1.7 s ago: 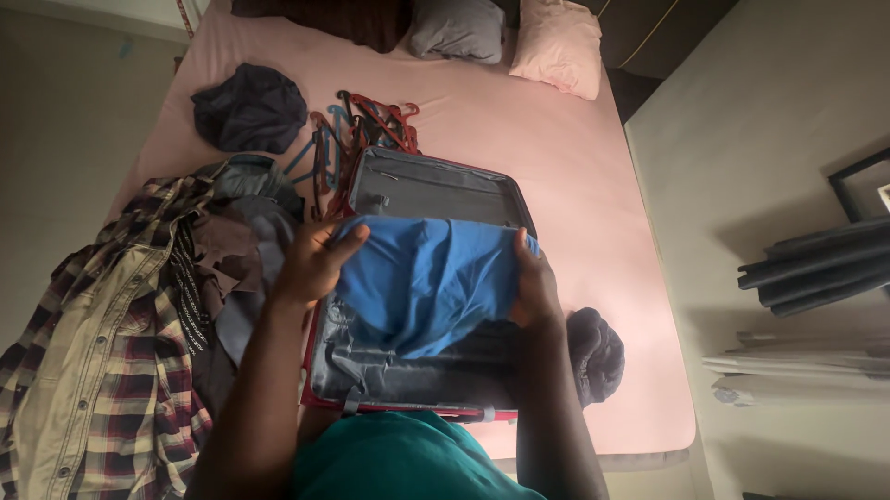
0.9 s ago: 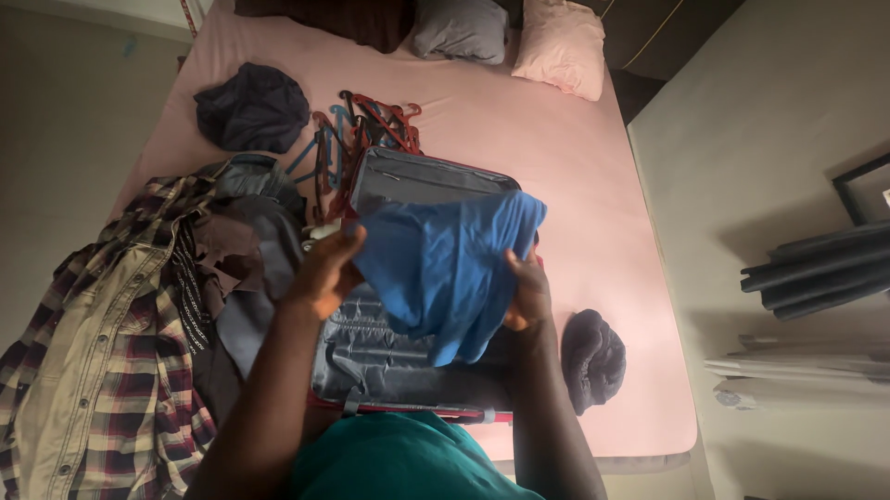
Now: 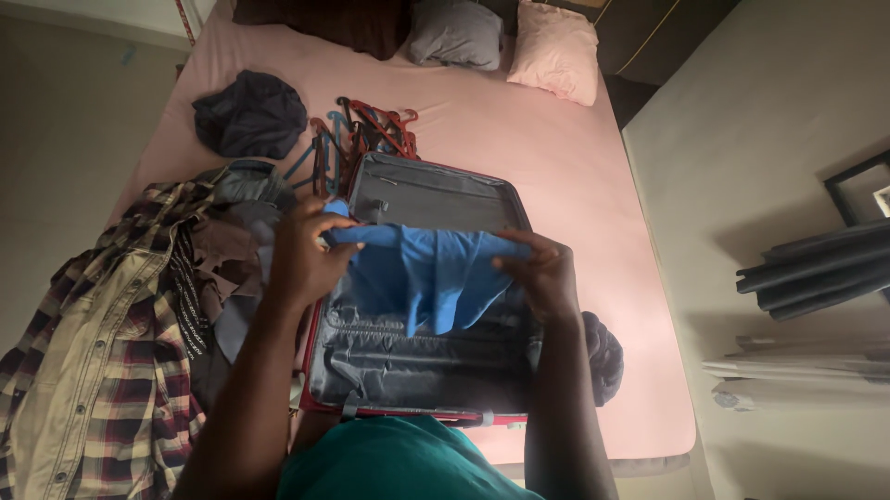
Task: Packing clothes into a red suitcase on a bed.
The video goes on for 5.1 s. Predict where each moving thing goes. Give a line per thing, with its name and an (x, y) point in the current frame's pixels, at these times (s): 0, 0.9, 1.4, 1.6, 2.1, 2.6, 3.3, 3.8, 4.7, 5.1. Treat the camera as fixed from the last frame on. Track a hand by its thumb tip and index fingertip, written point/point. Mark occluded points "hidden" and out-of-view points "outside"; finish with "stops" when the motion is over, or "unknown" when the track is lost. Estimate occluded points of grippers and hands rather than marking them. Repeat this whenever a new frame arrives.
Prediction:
blue underwear: (424, 271) (409, 286) (417, 276) (420, 273) (418, 277) (426, 291) (408, 273) (404, 271) (380, 251) (382, 268)
left hand: (363, 245)/(353, 227) (413, 233)/(403, 233) (428, 246)/(423, 227) (417, 221)/(416, 210) (373, 210)/(368, 193) (370, 237)/(417, 247) (370, 232)/(386, 236) (368, 230)/(389, 232) (356, 238)/(366, 231) (374, 249)/(380, 253)
right hand: (498, 263)/(500, 236) (453, 248)/(449, 240) (446, 252)/(468, 198) (449, 288)/(445, 244) (447, 319)/(430, 269) (443, 267)/(433, 248) (457, 223)/(461, 217) (417, 271)/(419, 241) (404, 254)/(437, 229) (398, 273)/(393, 269)

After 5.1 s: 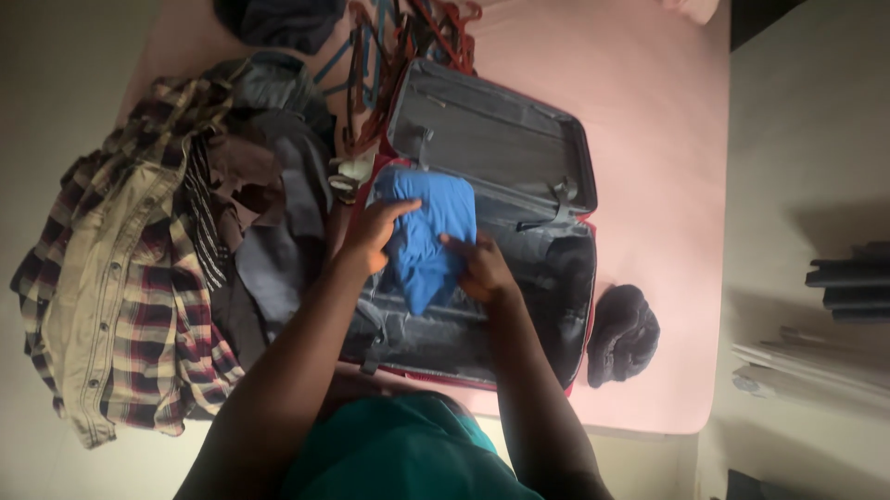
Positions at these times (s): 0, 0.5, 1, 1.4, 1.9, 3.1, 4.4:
blue underwear: (426, 231) (418, 227) (412, 214) (407, 208) (408, 209) (431, 230) (431, 230)
plaid shirt with beige lining: (118, 271) (118, 271) (118, 271) (118, 271) (118, 271) (184, 280) (169, 295)
left hand: (417, 201)/(424, 203) (394, 224)/(384, 208) (397, 224)/(382, 193) (399, 222)/(384, 204) (409, 222)/(400, 210) (200, 171)/(183, 145) outside
right hand: (444, 237)/(437, 227) (428, 237)/(427, 227) (414, 228)/(416, 217) (405, 224)/(407, 218) (432, 224)/(437, 215) (228, 170)/(227, 164) (138, 165)/(83, 128)

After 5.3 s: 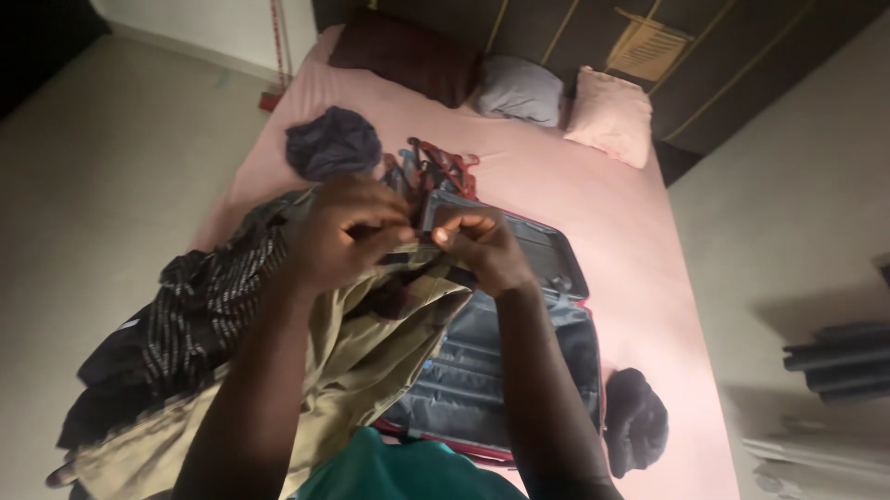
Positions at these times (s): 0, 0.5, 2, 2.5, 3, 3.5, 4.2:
plaid shirt with beige lining: (348, 354) (379, 362) (402, 346) (437, 308) (425, 312) (392, 343) (411, 321)
left hand: (412, 239)/(402, 224) (442, 254)/(451, 230) (392, 251)/(413, 205) (516, 132)/(466, 74) (433, 159)/(454, 110) (401, 138)/(383, 100) (458, 190)/(414, 163)
right hand: (438, 235)/(439, 240) (475, 229)/(476, 231) (493, 243)/(498, 252) (554, 151)/(553, 164) (518, 180)/(528, 155) (422, 267)/(450, 247) (518, 214)/(512, 211)

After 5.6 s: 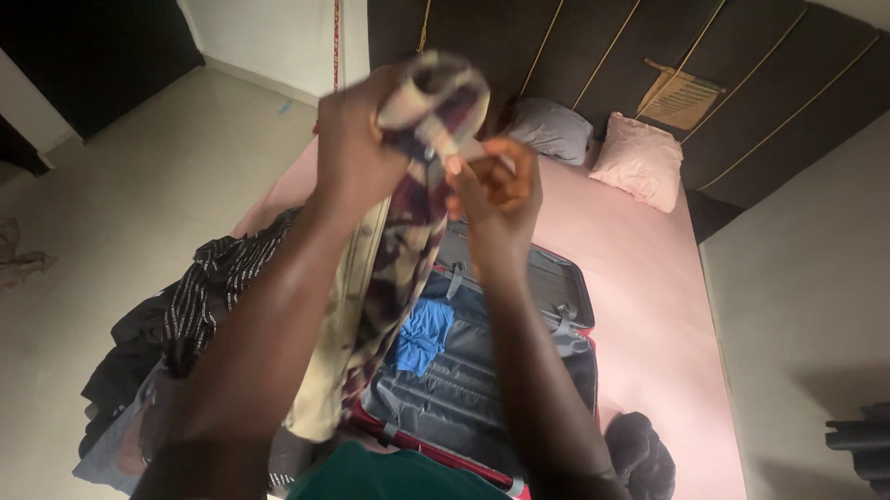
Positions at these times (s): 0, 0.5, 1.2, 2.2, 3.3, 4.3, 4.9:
plaid shirt with beige lining: (389, 257) (431, 193) (477, 213) (487, 302) (473, 300) (460, 312) (470, 301)
right hand: (453, 171)/(485, 144) (437, 203)/(477, 141) (477, 254)/(491, 218) (543, 303)/(529, 238) (548, 203)/(534, 196) (533, 233)/(510, 239) (544, 231)/(525, 218)

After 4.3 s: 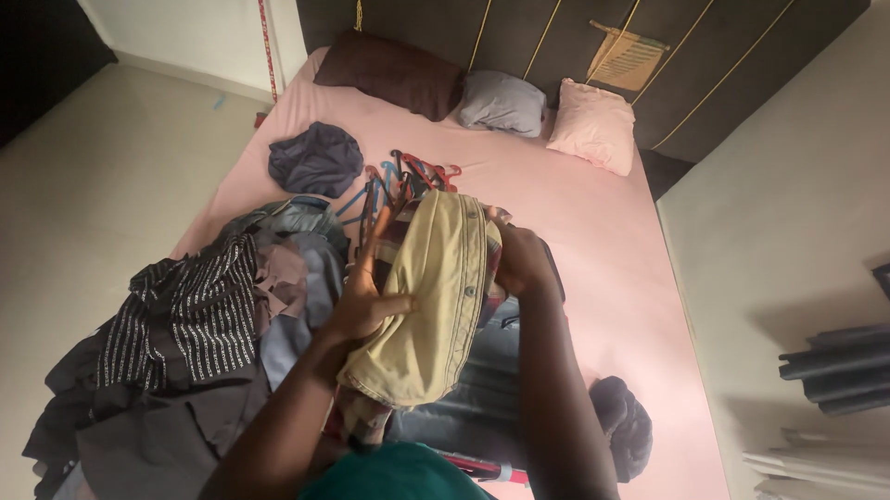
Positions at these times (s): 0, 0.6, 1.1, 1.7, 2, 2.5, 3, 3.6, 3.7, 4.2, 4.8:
plaid shirt with beige lining: (428, 303) (436, 292) (453, 282) (464, 280) (470, 289) (446, 329) (440, 345) (439, 336) (439, 334) (439, 340) (438, 342)
left hand: (409, 304)/(385, 211) (432, 289)/(393, 173) (461, 266)/(394, 142) (459, 266)/(402, 170) (462, 283)/(450, 229) (433, 311)/(433, 297) (439, 322)/(439, 330) (432, 326)/(439, 293) (435, 323)/(444, 299) (438, 339)/(445, 310) (440, 338)/(443, 315)
right hand: (493, 212)/(472, 220) (504, 209)/(484, 198) (539, 249)/(483, 235) (503, 258)/(500, 248) (509, 262)/(507, 254) (470, 298)/(485, 289) (461, 319)/(471, 318) (447, 318)/(462, 301) (440, 318)/(452, 301) (426, 356)/(447, 316) (424, 362)/(445, 319)

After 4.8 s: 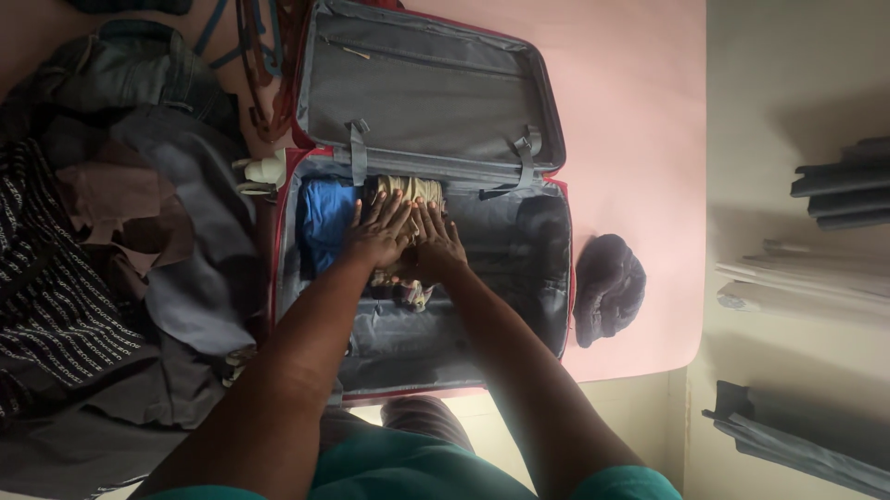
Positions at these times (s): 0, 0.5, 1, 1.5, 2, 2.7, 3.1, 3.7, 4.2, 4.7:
plaid shirt with beige lining: (407, 236) (407, 241) (398, 261) stops
black garment with white patterned stripes: (56, 299) (56, 299) (56, 299) (93, 298) (118, 283) (154, 289) (188, 262) (236, 219) (313, 186) (375, 223)
left hand: (409, 237)/(408, 201) (397, 252)/(396, 225) (212, 295)/(199, 295) (20, 323)/outside (36, 310)/(0, 299) (0, 314)/(13, 301) (63, 298)/(78, 291) (98, 296)/(162, 263) (147, 246)/(116, 178) (177, 286)/(141, 271)
right hand: (392, 276)/(412, 209) (400, 267)/(417, 210) (298, 276)/(310, 246) (92, 320)/(111, 277) (65, 253)/(96, 246) (103, 260)/(80, 245) outside (78, 276)/outside (463, 345)/(270, 151) (444, 215)/(394, 176)

